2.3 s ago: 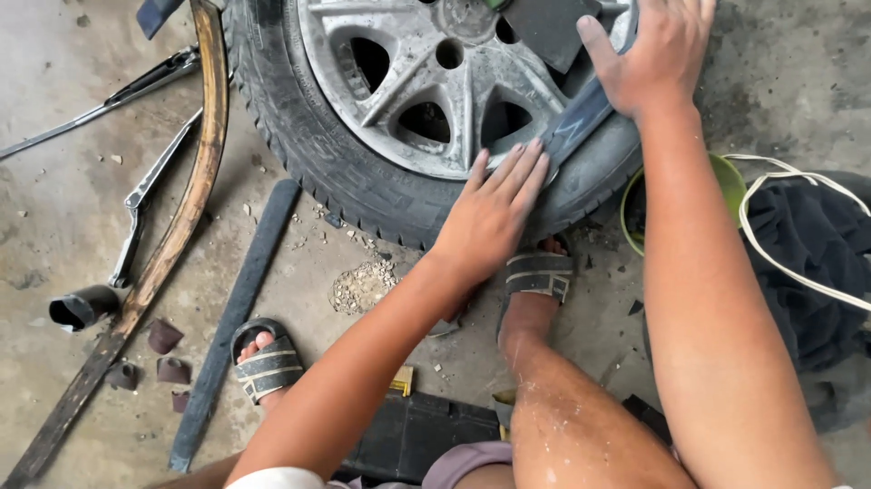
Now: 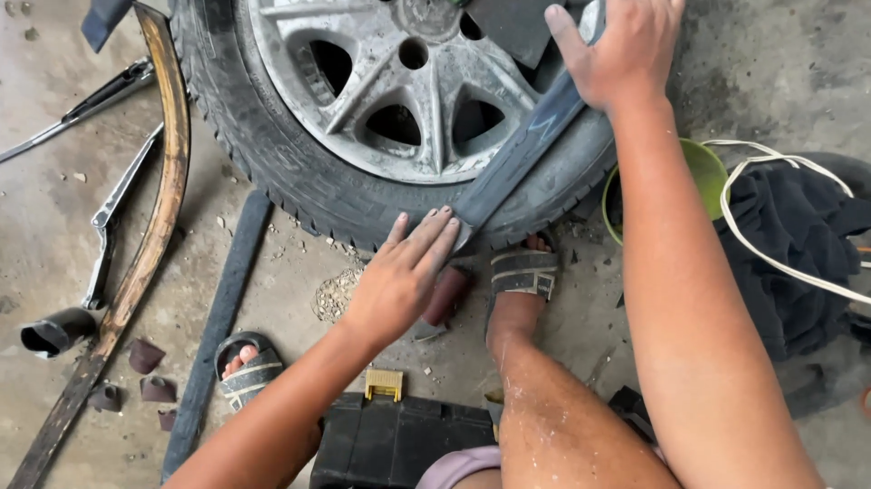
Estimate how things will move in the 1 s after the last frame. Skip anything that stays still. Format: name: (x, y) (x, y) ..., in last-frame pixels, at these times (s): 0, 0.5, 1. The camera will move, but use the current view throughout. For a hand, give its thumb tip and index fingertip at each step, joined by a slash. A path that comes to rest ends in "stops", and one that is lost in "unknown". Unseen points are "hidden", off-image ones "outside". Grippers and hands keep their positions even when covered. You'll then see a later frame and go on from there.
folded gray sandpaper piece: (459, 232) (463, 240) (500, 197)
left hand: (432, 263)/(458, 223) (457, 257)/(463, 239) (495, 211)/(495, 196)

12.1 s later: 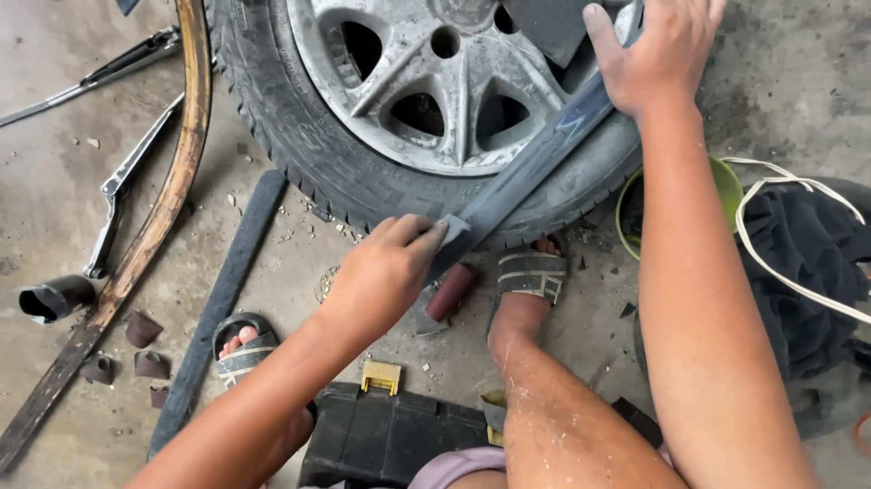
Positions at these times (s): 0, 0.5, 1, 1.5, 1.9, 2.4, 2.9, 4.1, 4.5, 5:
long curved blue-gray trim strip: (555, 143) (560, 140) (560, 140) (545, 148) (547, 145) (531, 151) (517, 167) stops
folded gray sandpaper piece: (450, 232) (470, 234) (530, 228) hidden hidden hidden hidden (544, 195) (521, 206) (513, 207)
left hand: (422, 252)/(442, 225) (474, 232)/(469, 237) (518, 268)/(519, 218) (475, 198)/(464, 102) (470, 201)/(461, 111) (472, 228)/(463, 108) (472, 228)/(461, 106) (475, 217)/(460, 106) stops
right hand: (591, 9)/outside (547, 152)/(549, 117) (521, 236)/(517, 191) (529, 186)/(535, 162) (502, 213)/(490, 185) (544, 176)/(535, 145) (519, 174)/(517, 144) (535, 191)/(529, 151) (508, 218)/(504, 190) (503, 224)/(501, 193)

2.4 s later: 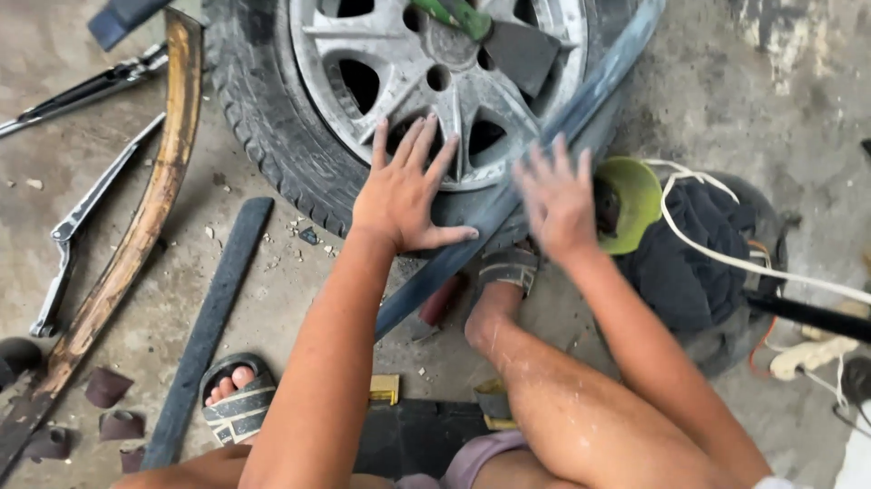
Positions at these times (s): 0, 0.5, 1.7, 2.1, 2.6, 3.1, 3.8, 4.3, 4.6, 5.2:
long curved blue-gray trim strip: (524, 170) (513, 184) stops
folded gray sandpaper piece: hidden hidden (529, 204) (511, 215) (505, 217) (510, 218) (535, 200) (541, 196) (517, 220) (522, 214)
right hand: (522, 189)/(514, 163) (507, 189)/(504, 164) (517, 202)/(517, 170) (500, 226)/(496, 203) (497, 232)/(495, 206) (501, 230)/(497, 204) (521, 194)/(518, 171) (528, 192)/(524, 170) (505, 225)/(502, 202) (521, 204)/(508, 196)

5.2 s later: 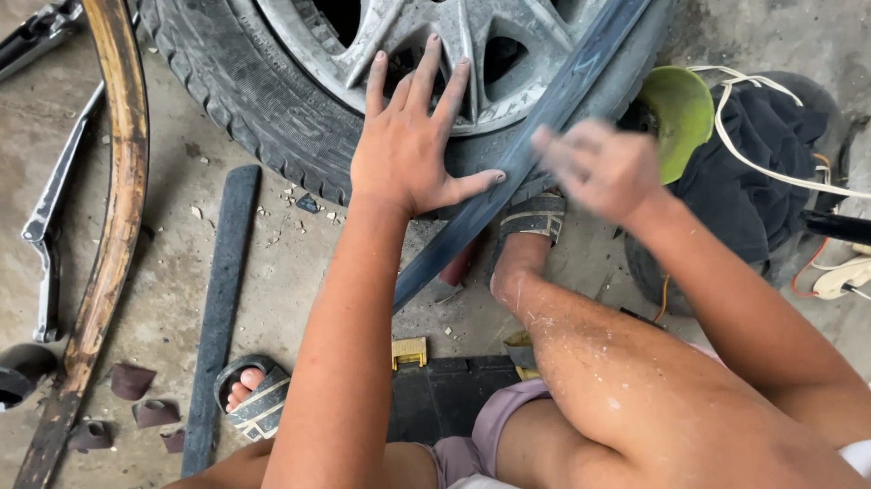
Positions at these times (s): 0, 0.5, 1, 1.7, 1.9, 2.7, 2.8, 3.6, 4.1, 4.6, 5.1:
folded gray sandpaper piece: (555, 155) (538, 173) (534, 171) (589, 115) (574, 140) (604, 94) (579, 123) (568, 128) (565, 126) (580, 121) (588, 111)
left hand: (506, 178)/(466, 64) (498, 160)/(468, 63) (495, 158)/(466, 62) (501, 172)/(464, 64) stops
right hand: (551, 141)/(539, 134) (522, 173)/(519, 158) (521, 183)/(518, 157) (576, 110)/(571, 84) (558, 130)/(559, 127) (587, 93)/(580, 69) (561, 118)/(559, 87) (556, 130)/(546, 109) (551, 132)/(550, 100) (562, 120)/(563, 91) (573, 99)/(563, 101)

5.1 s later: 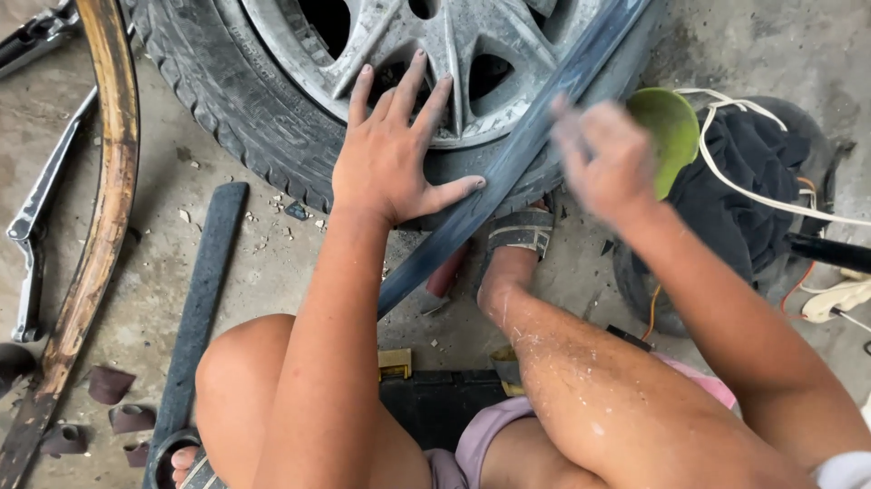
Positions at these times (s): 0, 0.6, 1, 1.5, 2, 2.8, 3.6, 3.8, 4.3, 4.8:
folded gray sandpaper piece: (573, 128) (561, 141) (564, 139) (558, 138) (555, 141) (586, 115) (569, 133) (564, 137) (578, 118) (590, 104)
right hand: (557, 115)/(549, 117) (550, 134)/(539, 110) (546, 138)/(540, 107) (543, 143)/(536, 113) (541, 147)/(534, 117) (569, 112)/(562, 94) (559, 135)/(549, 126) (554, 141)/(547, 156) (565, 121)/(552, 103) (573, 107)/(567, 83)

